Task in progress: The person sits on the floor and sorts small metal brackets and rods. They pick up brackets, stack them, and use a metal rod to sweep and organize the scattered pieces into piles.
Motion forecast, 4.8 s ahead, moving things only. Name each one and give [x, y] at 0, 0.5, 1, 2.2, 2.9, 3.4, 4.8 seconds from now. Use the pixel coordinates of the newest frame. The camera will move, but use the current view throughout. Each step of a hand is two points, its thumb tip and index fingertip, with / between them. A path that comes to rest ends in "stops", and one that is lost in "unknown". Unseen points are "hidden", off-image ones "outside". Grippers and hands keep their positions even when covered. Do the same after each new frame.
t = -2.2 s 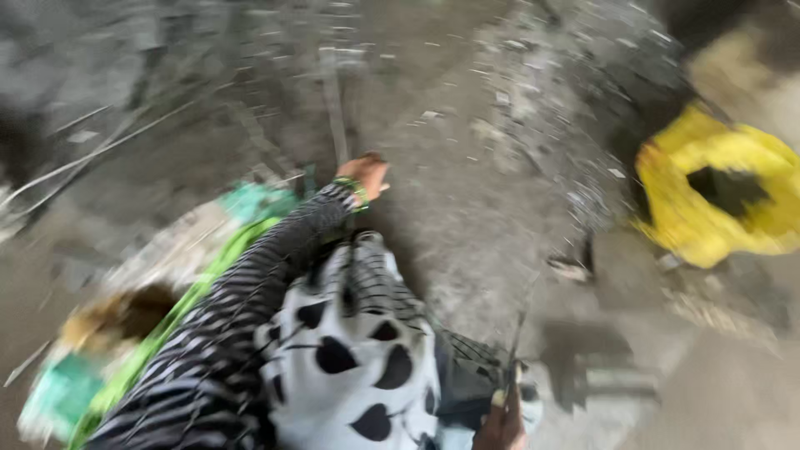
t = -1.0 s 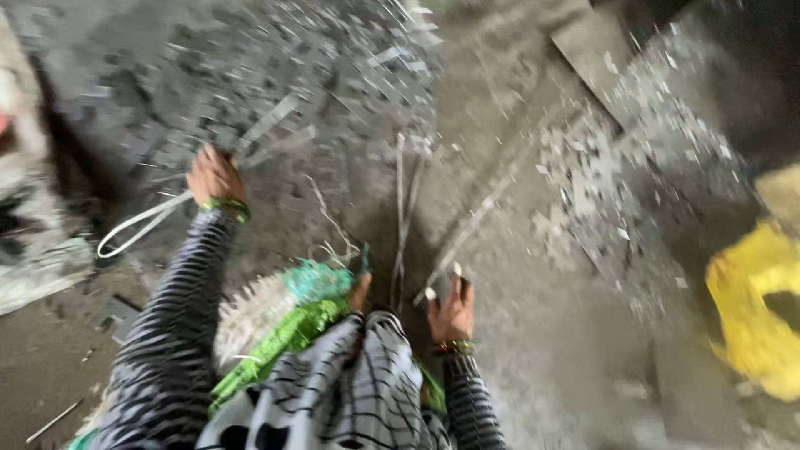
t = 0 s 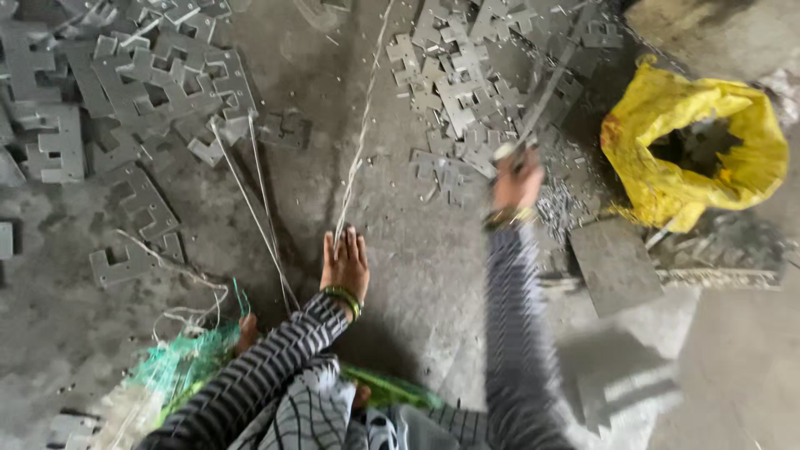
wide-looped metal wire rod: [540, 106] [563, 105] [514, 120] [493, 2] [473, 181] [471, 132] [420, 148]
pile of loose metal brackets: [469, 87] [467, 105] [457, 100] [440, 112] [469, 139] [442, 220] [448, 238]
left hand: [358, 262]/[358, 233] [354, 272]/[352, 243] [349, 262]/[347, 234] [348, 270]/[348, 241] [344, 258]/[343, 232] [347, 265]/[344, 235] [340, 290]/[337, 259]
right hand: [509, 161]/[513, 151] [544, 131]/[543, 133] [509, 181]/[497, 174] [488, 15]/[487, 17] [469, 244]/[468, 234] [461, 197]/[466, 188] [416, 209]/[427, 196]

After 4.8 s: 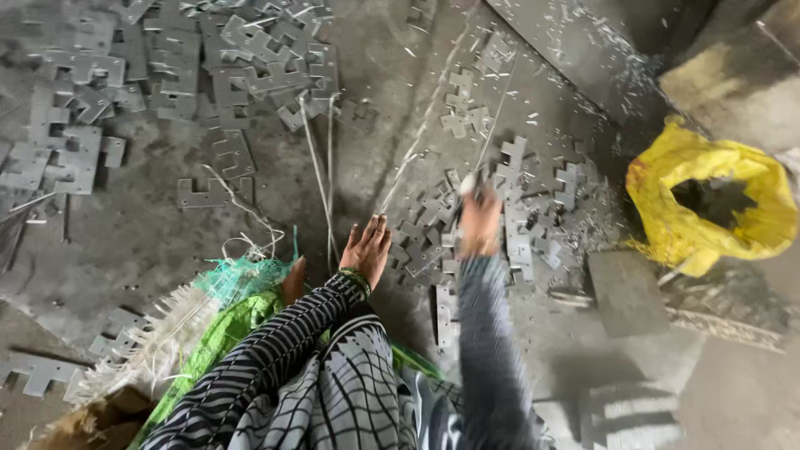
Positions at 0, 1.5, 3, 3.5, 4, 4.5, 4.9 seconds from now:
wide-looped metal wire rod: [488, 140] [166, 140] stops
narrow hairpin wire rod: [325, 181] [343, 147] [621, 159] [596, 241] [543, 312] [416, 300] [375, 250]
pile of loose metal brackets: [494, 225] [487, 226] [484, 231] [499, 224] [490, 242] [476, 230] [476, 230]
left hand: [386, 253]/[389, 225] [351, 168]/[348, 162] [383, 240]/[382, 182] [406, 259]/[411, 216] [433, 439]/[467, 420] [396, 375]/[418, 345] [375, 294]/[370, 279]
right hand: [471, 193]/[481, 185] [356, 196]/[342, 208] [582, 185]/[596, 174] [516, 279]/[539, 262] [478, 301]/[499, 285] [413, 279]/[418, 278] [393, 279]/[401, 272]

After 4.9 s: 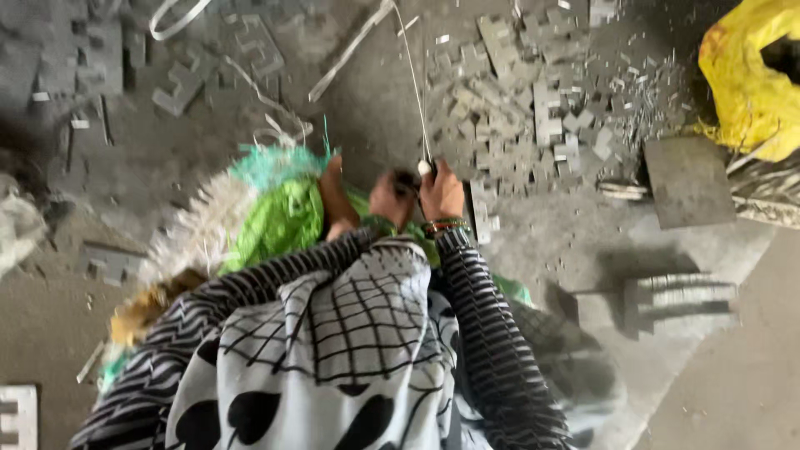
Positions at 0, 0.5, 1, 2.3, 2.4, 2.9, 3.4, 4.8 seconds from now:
narrow hairpin wire rod: [415, 94] [391, 59] stops
stack of E-shaped metal brackets: hidden hidden [423, 177] [400, 174] [407, 172] [396, 157] [398, 164] [411, 175]
E-shaped metal bracket: hidden hidden [490, 161] [460, 177] [422, 177] hidden hidden hidden
left hand: [409, 184]/[402, 168] [428, 176]/[428, 180] [416, 155]/[435, 168] [396, 145]/[412, 147] [391, 140]/[415, 151] [399, 168]/[402, 133] [391, 134]/[419, 154] [412, 163]/[427, 165]
right hand: [427, 167]/[435, 159] [473, 141]/[476, 124] [497, 185]/[493, 172] [486, 171]/[490, 163] [466, 176]/[482, 159] [464, 174]/[503, 160] [471, 162]/[482, 152] [459, 175]/[492, 154]

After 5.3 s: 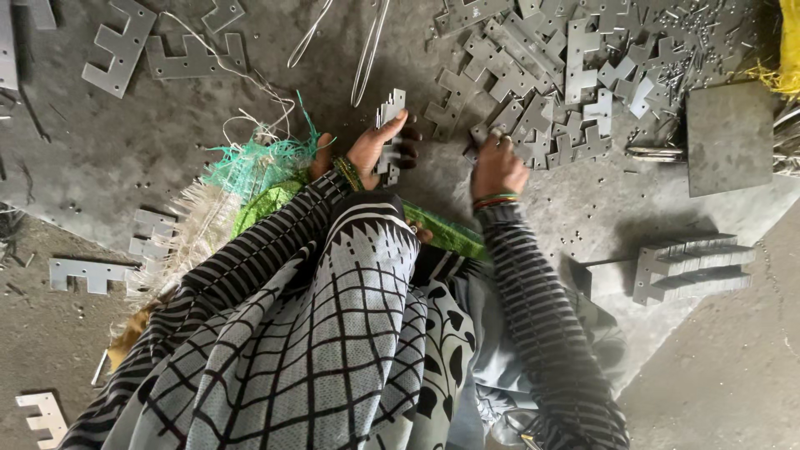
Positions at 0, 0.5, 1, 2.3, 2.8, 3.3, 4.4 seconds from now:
left hand: [398, 114]/[414, 131] [399, 114]/[415, 127] [409, 133]/[418, 140] [393, 111]/[412, 119] [371, 104]/[411, 116] [378, 113]/[400, 118] [390, 133]/[406, 128]
right hand: [494, 153]/[504, 133] [490, 173]/[521, 168] [505, 159]/[495, 134] [506, 153]/[485, 150] [442, 114]/[478, 80] [454, 125]/[470, 123] [491, 105]/[513, 64]

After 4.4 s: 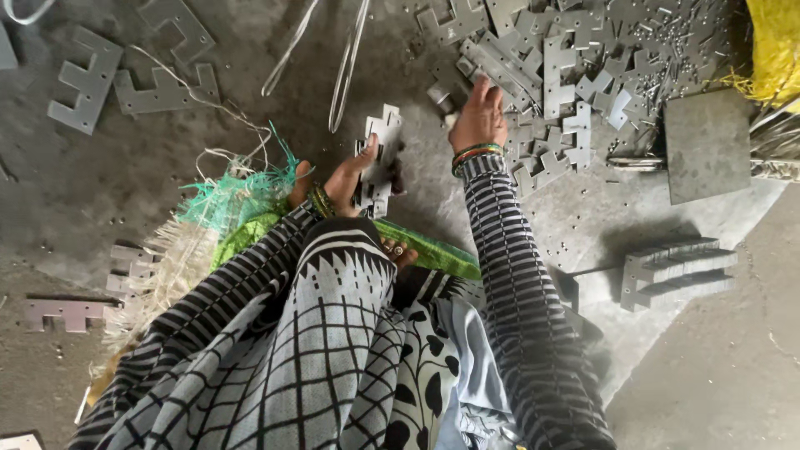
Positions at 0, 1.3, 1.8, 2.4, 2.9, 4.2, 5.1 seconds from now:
stack of E-shaped metal brackets: [380, 157] [385, 162] [388, 180] [376, 163] [384, 167] [387, 174] [376, 157]
E-shaped metal bracket: hidden [518, 144] [403, 166] hidden hidden hidden hidden
left hand: [368, 153]/[385, 146] [375, 139]/[407, 153] [358, 141]/[407, 165] [373, 151]/[390, 150] [374, 142]/[398, 159] [388, 153]/[408, 173] [361, 125]/[399, 148]
right hand: [468, 119]/[486, 79] [510, 170]/[539, 170] [499, 112]/[506, 98] [445, 167]/[450, 148] [529, 174]/[554, 167] [584, 116]/[609, 77] [576, 93]/[598, 98]

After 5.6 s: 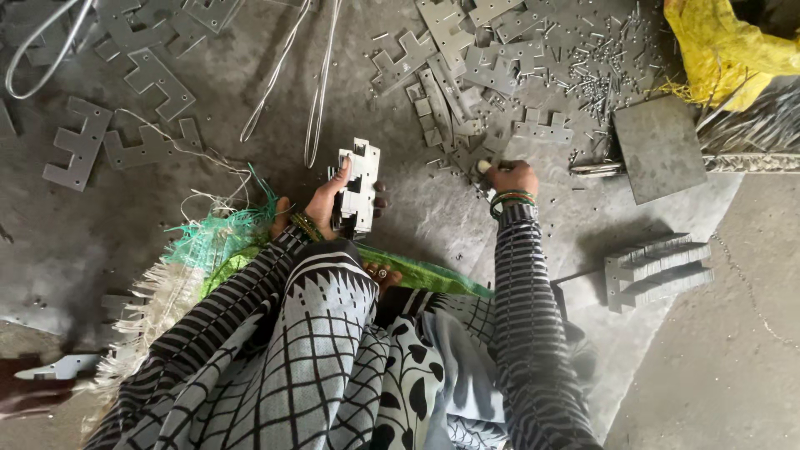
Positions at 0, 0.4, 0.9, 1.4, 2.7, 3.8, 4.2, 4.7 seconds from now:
stack of E-shaped metal brackets: [358, 188] [354, 185] [352, 182] [350, 180] [350, 189] [360, 186] [368, 188] [372, 200]
E-shaped metal bracket: [542, 126] [542, 126] [542, 126] [542, 126] [542, 126] [539, 124] [513, 153] hidden
left hand: [344, 163]/[375, 173] [340, 159]/[372, 168] [340, 155]/[374, 176] [336, 154]/[367, 167] [336, 166]/[367, 173] [360, 195]/[355, 172] [363, 235]/[368, 181] [358, 174]/[387, 181]
right hand: [484, 171]/[503, 170] [509, 155]/[520, 154] [440, 123]/[446, 119] [460, 157]/[480, 146] [664, 130]/[689, 127] [525, 133]/[530, 136] [528, 153]/[540, 152] [436, 147]/[429, 108]

